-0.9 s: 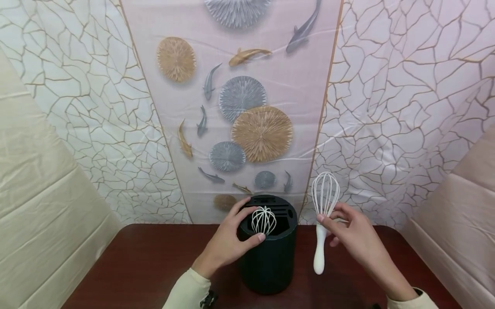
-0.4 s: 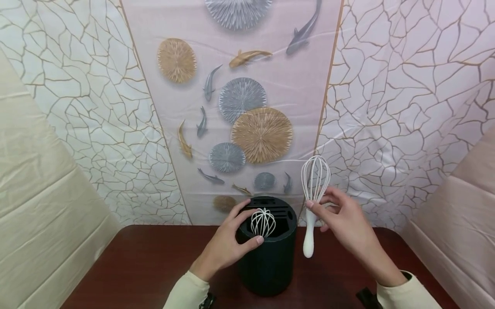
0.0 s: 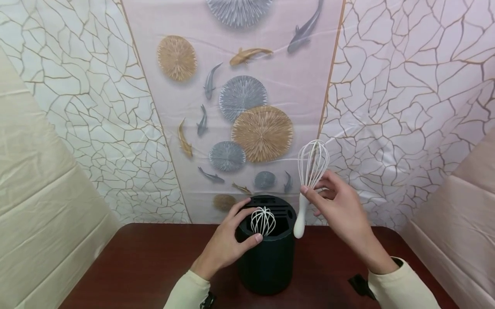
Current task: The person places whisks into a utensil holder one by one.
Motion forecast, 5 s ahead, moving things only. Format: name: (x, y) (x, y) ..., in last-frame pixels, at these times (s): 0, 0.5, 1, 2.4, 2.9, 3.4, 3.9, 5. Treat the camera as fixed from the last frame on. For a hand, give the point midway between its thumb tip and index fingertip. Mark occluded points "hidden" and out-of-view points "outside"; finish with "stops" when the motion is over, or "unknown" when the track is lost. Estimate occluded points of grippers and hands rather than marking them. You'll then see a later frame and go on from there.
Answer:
white whisk: (308, 185) (297, 183) (290, 185) (285, 203) (281, 215) (277, 220) stops
right hand: (307, 185) (298, 181) (290, 183) (287, 198) (288, 196) (281, 202) (282, 208) (277, 215)

